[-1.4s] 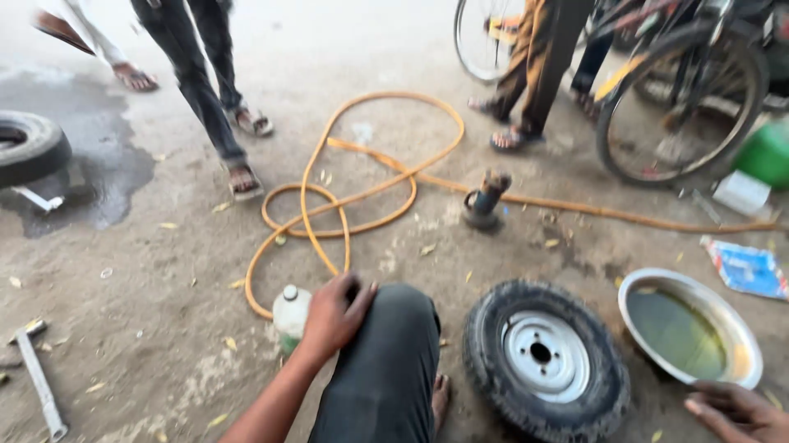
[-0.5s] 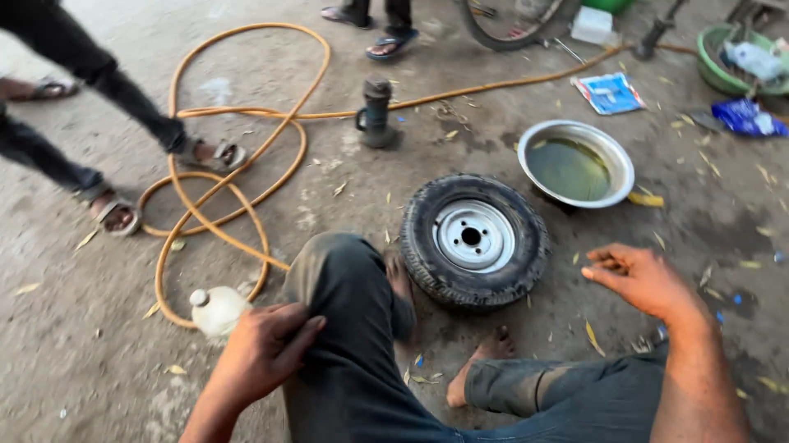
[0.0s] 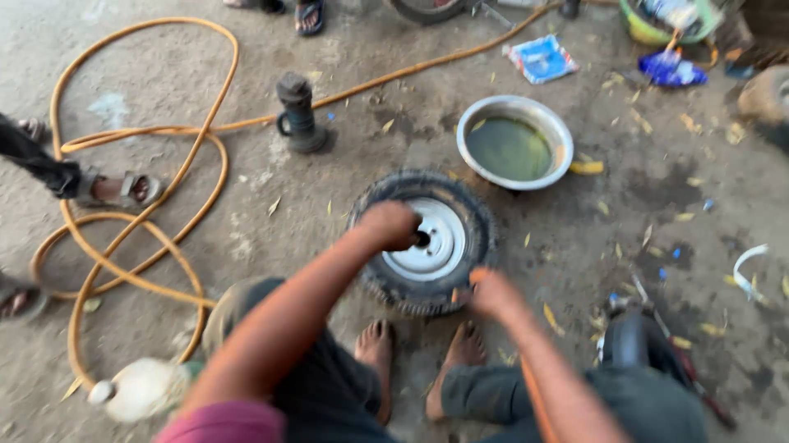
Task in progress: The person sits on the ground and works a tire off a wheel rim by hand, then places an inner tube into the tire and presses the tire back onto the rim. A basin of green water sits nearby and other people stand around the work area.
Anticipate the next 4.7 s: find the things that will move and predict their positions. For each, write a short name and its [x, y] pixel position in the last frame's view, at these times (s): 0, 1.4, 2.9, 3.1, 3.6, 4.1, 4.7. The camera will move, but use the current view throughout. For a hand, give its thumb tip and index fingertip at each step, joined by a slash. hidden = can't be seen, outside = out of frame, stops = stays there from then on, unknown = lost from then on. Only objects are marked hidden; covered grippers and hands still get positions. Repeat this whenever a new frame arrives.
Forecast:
black rubber inner tube: [637, 345] [637, 345] [669, 392] [752, 390] [511, 243] [462, 266] [480, 210]
left hand: [415, 241]/[410, 234] [488, 227]/[490, 214] [413, 323]/[413, 293] [420, 304]/[412, 290] [389, 217]/[407, 229] [417, 237]/[401, 229] [428, 194]/[422, 157]
right hand: [455, 296]/[470, 288] [533, 183]/[543, 171] [676, 421]/[697, 430] outside [566, 300]/[561, 289] [544, 323]/[547, 318] [548, 230]/[556, 198]

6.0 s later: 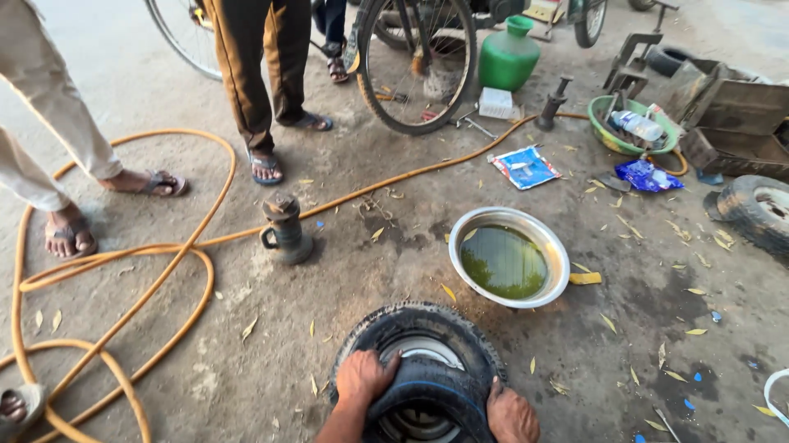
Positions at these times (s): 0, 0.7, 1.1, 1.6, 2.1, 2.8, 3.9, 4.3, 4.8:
black rubber inner tube: [427, 389] [433, 388] [431, 390] [433, 393] [433, 394] [435, 398] stops
left hand: [400, 353]/[374, 366] [402, 352]/[378, 372] [400, 353]/[379, 372] [401, 356]/[380, 374] [403, 358]/[381, 375] [405, 362]/[383, 377] [405, 364]/[378, 379] [405, 365]/[379, 376] [403, 367]/[392, 375]
right hand: [495, 377]/[501, 397] [491, 378]/[498, 398] [489, 380]/[497, 400] [487, 382]/[496, 401] [486, 383]/[495, 403] stops

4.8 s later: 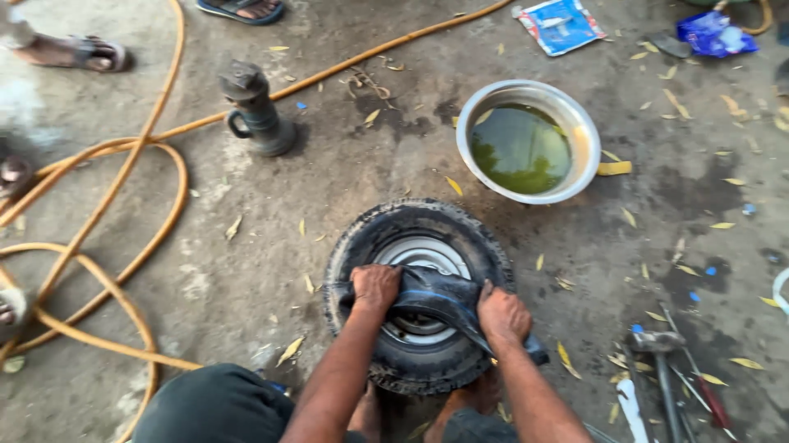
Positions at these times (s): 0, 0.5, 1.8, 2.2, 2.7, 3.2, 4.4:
black rubber inner tube: [435, 298] [436, 297] [437, 297] [436, 309] [433, 292] [430, 297] [470, 296]
left hand: [402, 264]/[389, 271] [407, 263]/[386, 274] [402, 266]/[388, 277] [388, 290]/[382, 276] [357, 228]/[342, 218] [364, 235]/[353, 219] [415, 385]/[434, 344]
right hand: [487, 282]/[492, 299] [488, 283]/[493, 300] [488, 282]/[493, 300] [504, 308]/[532, 308] [538, 285]/[556, 291] [511, 290]/[527, 287] [634, 408]/[650, 376]

